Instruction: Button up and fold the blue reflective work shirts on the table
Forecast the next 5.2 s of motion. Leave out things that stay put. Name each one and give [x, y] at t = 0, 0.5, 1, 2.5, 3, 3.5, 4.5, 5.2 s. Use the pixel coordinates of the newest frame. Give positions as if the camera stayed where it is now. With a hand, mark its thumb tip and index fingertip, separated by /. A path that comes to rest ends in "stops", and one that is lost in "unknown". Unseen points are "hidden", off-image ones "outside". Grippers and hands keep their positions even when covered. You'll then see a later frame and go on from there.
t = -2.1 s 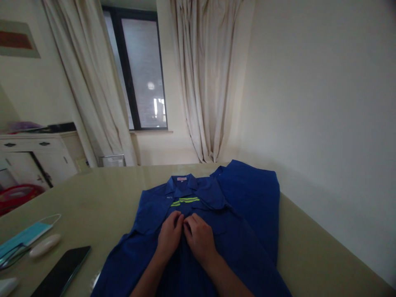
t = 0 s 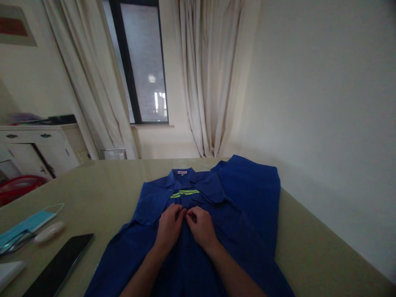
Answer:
right hand: [188, 214]/[185, 218] [189, 214]/[189, 216] [186, 215]/[181, 208] [188, 211]/[185, 212] [187, 212]/[183, 209] [188, 208]/[182, 207] [186, 207]/[182, 209] [188, 209]/[184, 213]

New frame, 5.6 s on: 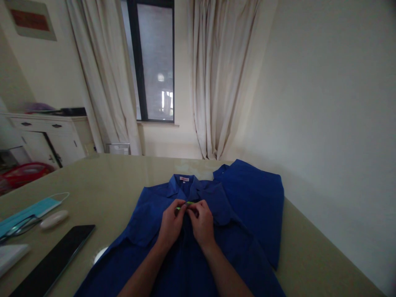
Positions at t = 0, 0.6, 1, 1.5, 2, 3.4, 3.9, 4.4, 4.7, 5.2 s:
blue reflective work shirt: [184, 241] [184, 240] [185, 241] [184, 241] [189, 244] [211, 248] [207, 238] [205, 236] [205, 234] [201, 215]
left hand: [187, 205]/[188, 205] [184, 203]/[185, 203] [185, 206]/[188, 206] [183, 208]/[191, 206] [182, 222]/[189, 209] [211, 266]/[224, 250] [179, 204]/[177, 204] unknown
right hand: [190, 209]/[187, 209] [188, 207]/[184, 208] [191, 208]/[187, 209] [193, 210]/[191, 210] [221, 205]/[219, 205] unknown

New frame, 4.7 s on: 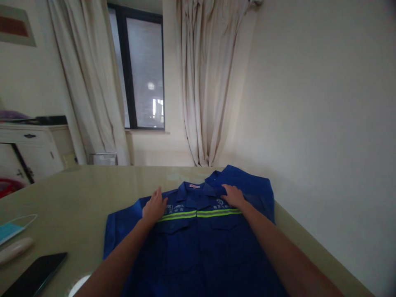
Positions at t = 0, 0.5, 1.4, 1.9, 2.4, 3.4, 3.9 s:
blue reflective work shirt: [197, 249] [191, 227] [186, 257] [148, 226] [123, 206] [103, 213] [103, 213]
blue reflective work shirt: [247, 186] [247, 186] [247, 186] [247, 186] [242, 208] [220, 238] [207, 257]
left hand: [165, 199]/[162, 192] [165, 185]/[163, 180] [186, 245]/[187, 233] unknown
right hand: [223, 195]/[222, 188] [217, 177]/[219, 172] [204, 229]/[203, 217] [244, 224]/[246, 214] [234, 252]/[234, 230] unknown

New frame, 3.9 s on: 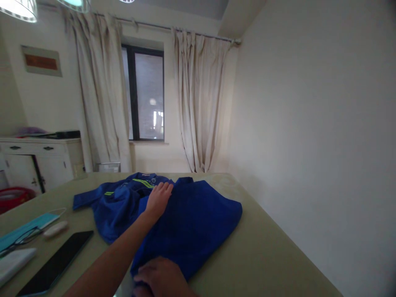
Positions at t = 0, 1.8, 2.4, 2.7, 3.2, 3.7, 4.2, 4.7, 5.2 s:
blue reflective work shirt: [189, 224] [186, 239] [185, 228] [181, 226] [184, 226] [185, 228] [180, 214] stops
left hand: [168, 193]/[173, 189] [178, 291]/outside [157, 210]/[162, 204] [154, 204]/[155, 202] [134, 195]/[140, 191] unknown

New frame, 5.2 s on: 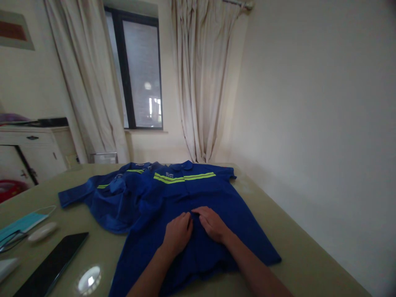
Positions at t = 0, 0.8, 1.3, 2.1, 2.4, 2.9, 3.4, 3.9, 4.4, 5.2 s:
left hand: [190, 220]/[190, 223] [210, 277]/[212, 268] [195, 222]/[197, 229] [197, 224]/[196, 227] [199, 233]/[194, 229] [192, 232]/[201, 230] [195, 230]/[196, 231] [191, 225]/[191, 227] [194, 224]/[195, 227] [193, 224]/[196, 228]
right hand: [198, 216]/[191, 212] [205, 211]/[199, 217] [196, 232]/[195, 222] [197, 224]/[205, 233] [197, 220]/[201, 232] [198, 219]/[200, 229] [197, 219]/[200, 228] [196, 227]/[200, 227] stops

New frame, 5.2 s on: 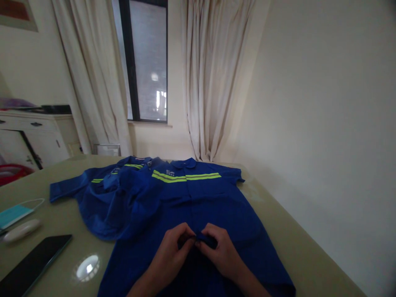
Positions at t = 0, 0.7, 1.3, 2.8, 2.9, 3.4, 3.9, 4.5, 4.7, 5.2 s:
left hand: [194, 238]/[196, 243] [205, 292]/[208, 285] [197, 242]/[202, 246] [195, 237]/[201, 234] [194, 237]/[199, 237] [194, 232]/[199, 236] [194, 233]/[199, 235] [195, 233]/[199, 236] [195, 236]/[198, 238] [195, 239]/[197, 240]
right hand: [197, 242]/[200, 242] [222, 214]/[218, 211] [216, 221]/[213, 210] [202, 235]/[198, 235] [203, 237]/[197, 235] [205, 233]/[202, 231] [204, 233]/[201, 233] [201, 232]/[200, 238] stops

